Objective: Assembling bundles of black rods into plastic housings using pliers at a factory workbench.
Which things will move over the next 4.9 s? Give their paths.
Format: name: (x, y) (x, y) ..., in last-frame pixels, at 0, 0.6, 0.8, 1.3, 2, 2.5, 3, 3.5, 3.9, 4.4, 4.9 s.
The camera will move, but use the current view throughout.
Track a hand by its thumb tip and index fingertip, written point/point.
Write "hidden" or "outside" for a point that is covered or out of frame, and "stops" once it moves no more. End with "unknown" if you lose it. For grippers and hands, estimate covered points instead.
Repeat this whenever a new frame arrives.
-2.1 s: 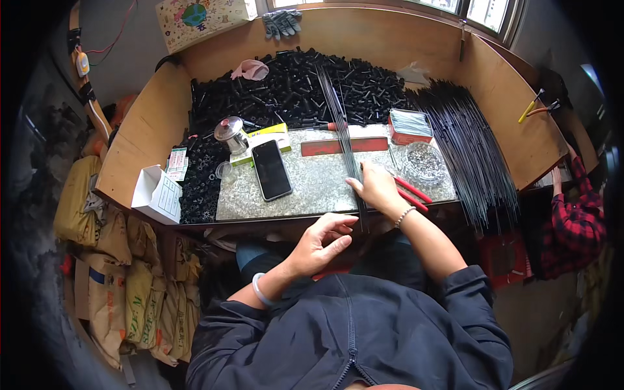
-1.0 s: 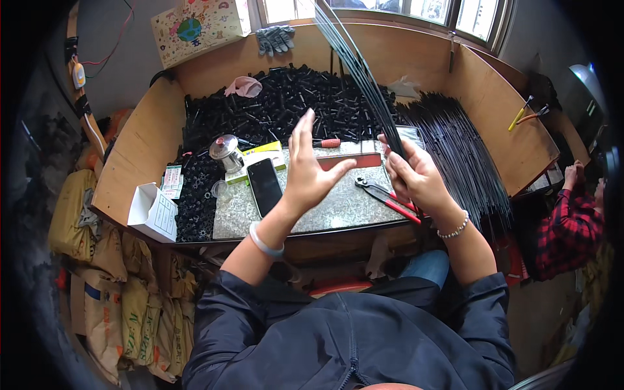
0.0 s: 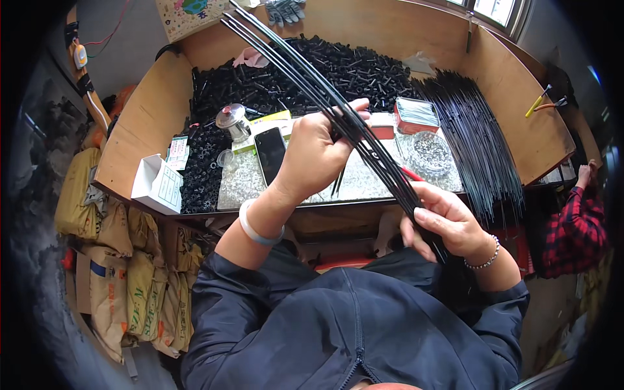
bundle of black umbrella ribs: (353, 129) (351, 130) (355, 134) (348, 179) (354, 202) (356, 197) (356, 200) stops
thin silver wire: hidden hidden hidden hidden hidden hidden (417, 102) (361, 126) (362, 127) (358, 127) (353, 127)
left hand: (356, 130)/(366, 118) (364, 134)/(371, 113) (374, 142)/(382, 127) (324, 128)/(333, 107) (356, 214)/(381, 204) (360, 215)/(386, 207) (359, 207)/(387, 206) (358, 209)/(388, 205) (360, 210)/(387, 205) (358, 212)/(386, 205) (357, 215)/(385, 207)
right hand: (418, 213)/(396, 187) (410, 207)/(386, 194) (413, 208)/(392, 215) (375, 224)/(370, 222) (388, 241)/(386, 237) (417, 113)/(418, 110) (413, 101)/(414, 99) (366, 122)/(367, 121) (368, 124)/(370, 123) (365, 125)/(364, 123) (359, 126)/(357, 124)

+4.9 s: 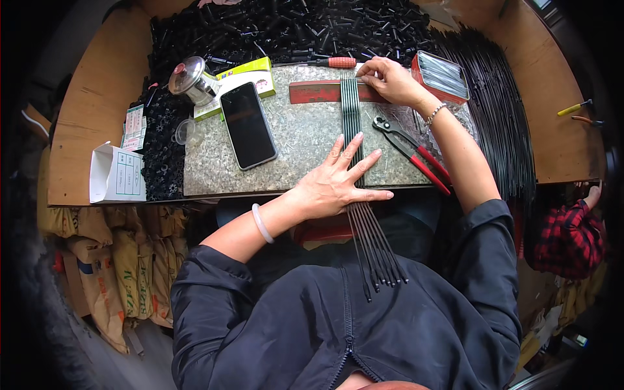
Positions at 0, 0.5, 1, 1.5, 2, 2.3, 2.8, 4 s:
thin silver wire: (355, 80) (355, 80) (409, 59) (443, 66) (357, 78) (357, 79) (355, 79) hidden
right hand: (363, 79)/(362, 76) (363, 76)/(363, 73) (408, 56)/(412, 55) (443, 70)/(443, 66) (362, 75)/(363, 71) (365, 75)/(365, 73) (361, 75)/(362, 74) (357, 75)/(356, 73)

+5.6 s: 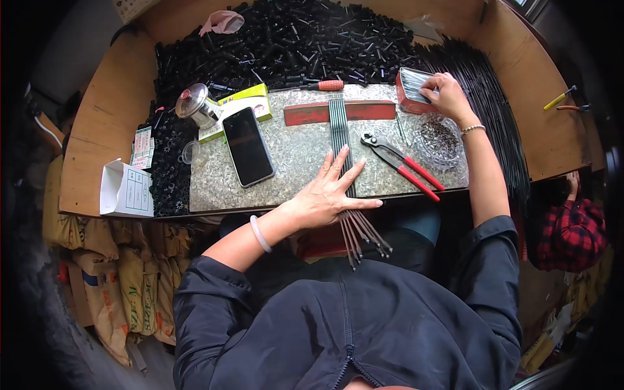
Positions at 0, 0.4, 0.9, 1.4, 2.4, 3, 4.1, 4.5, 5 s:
bundle of black umbrella ribs: (345, 183) (359, 192) (355, 208) (357, 207) (355, 214) (349, 193) (365, 226) (371, 239) (359, 298)
thin silver wire: (421, 90) (430, 76) (416, 224) (413, 225) (388, 237) (393, 220) (395, 178) (395, 160) hidden
left hand: (345, 205)/(381, 202) (383, 221)/(402, 185) (381, 226)/(399, 209) (377, 228)/(388, 212) (383, 248)/(391, 220) (337, 225)/(379, 175) (382, 263)/(398, 240) (355, 263)/(416, 177) (379, 277)/(412, 232)
right hand: (426, 91)/(428, 88) (440, 83)/(442, 80) (438, 227)/(444, 225) (435, 232)/(441, 228) (410, 238)/(410, 231) (375, 247)/(394, 189) (348, 237)/(351, 227) (339, 243)/(334, 243) (366, 221)/(348, 231)

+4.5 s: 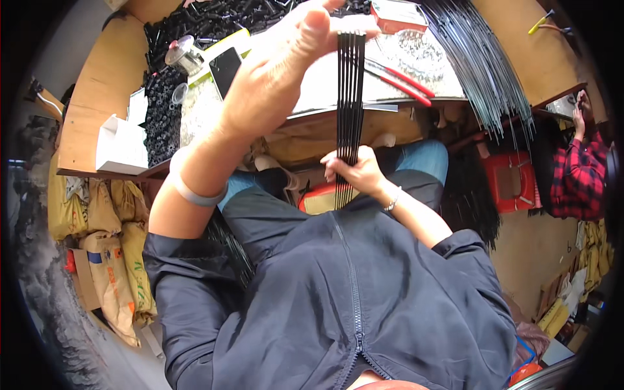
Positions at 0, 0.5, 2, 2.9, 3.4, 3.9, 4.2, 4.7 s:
bundle of black umbrella ribs: (349, 122) (354, 214) (370, 190) (351, 216) (350, 214) stops
thin silver wire: (353, 33) hidden (365, 114) (344, 122) (346, 119) (340, 119) stops
slim black plastic notch cap: hidden hidden hidden (294, 109) (304, 112) (317, 106) (318, 107) (324, 111)
black plastic runner sleeve: hidden hidden hidden (275, 118) (286, 118) (295, 112) (293, 114) (290, 120)
left hand: (283, 46)/outside (341, 106)/(386, 93) (330, 13)/(323, 5) (298, 117)/(309, 118) (299, 113)/(313, 110) (311, 107)/(325, 96) (314, 106)/(328, 109) (318, 113)/(335, 109)
right hand: (328, 160)/(322, 162) (348, 122)/(334, 140) (356, 116)/(341, 133) (349, 143)/(342, 149) (344, 142)/(338, 149) (340, 137)/(329, 144) (339, 138)/(325, 141) (337, 138)/(322, 142)

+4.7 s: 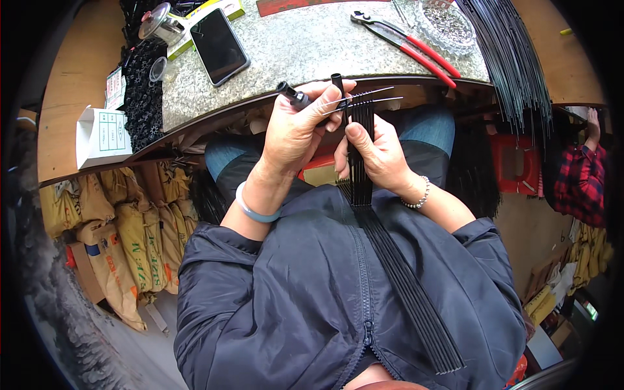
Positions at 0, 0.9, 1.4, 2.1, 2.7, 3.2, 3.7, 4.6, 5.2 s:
thin silver wire: (369, 101) (370, 103) (367, 102) (366, 102) (363, 100) (361, 98) (357, 95) (362, 94) (354, 97)
black plastic runner sleeve: (295, 97) (299, 106) (303, 101) (301, 108) (303, 106) (299, 100) (303, 96) (267, 96) (324, 45)
left hand: (333, 91)/(351, 85) (344, 108)/(342, 83) (334, 109)/(340, 103) (334, 108)/(332, 105) (333, 114)/(333, 107) (332, 109)/(337, 103) (336, 105)/(343, 100) (298, 86)/(287, 61) (309, 35)/(335, 35)
right hand: (354, 122)/(334, 123) (362, 120)/(342, 123) (366, 118)/(335, 128) (355, 122)/(337, 121) (359, 120)/(336, 124) (365, 113)/(333, 141) (369, 104)/(328, 143) (367, 104)/(345, 147) (361, 105)/(339, 150)

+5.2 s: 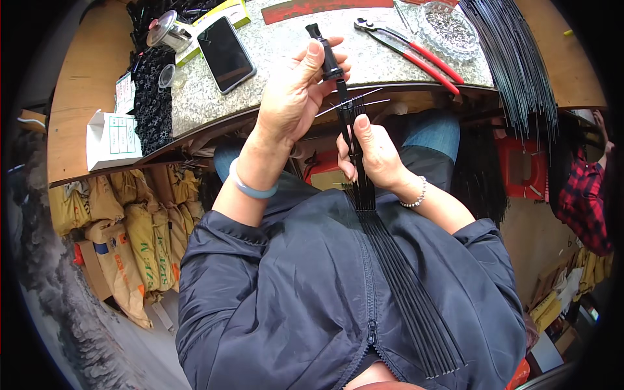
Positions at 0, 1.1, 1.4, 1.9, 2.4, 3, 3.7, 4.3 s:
bundle of black umbrella ribs: (366, 210) (366, 210) (366, 211) (365, 212) (367, 207) (366, 199) (347, 95) (327, 107)
thin silver wire: (357, 105) (350, 107) (352, 106) (352, 110) (354, 111) (365, 118) (346, 89) (329, 66)
thin silver wire: (349, 101) (348, 101) (349, 102) (348, 110) (354, 108) (367, 116) hidden hidden
slim black plastic notch cap: (342, 93) (342, 114) (344, 116) hidden hidden hidden hidden hidden
black plastic runner sleeve: (326, 55) (327, 73) (331, 74) (340, 82) (348, 83) (363, 91) (350, 37) (329, 36)
left hand: (311, 46)/(337, 44) (332, 87)/(351, 90) (338, 89)/(354, 96) (350, 122)/(354, 86) (351, 120)/(361, 94) (347, 118)/(364, 102) (318, 98)/(329, 48) (324, 73)/(322, 56)
right hand: (363, 114)/(342, 157) (360, 114)/(341, 159) (361, 115)/(342, 159) (368, 117)/(350, 164) (373, 119)/(354, 163) (381, 131)/(349, 162) (361, 81)/(335, 108) (347, 93)/(341, 90)

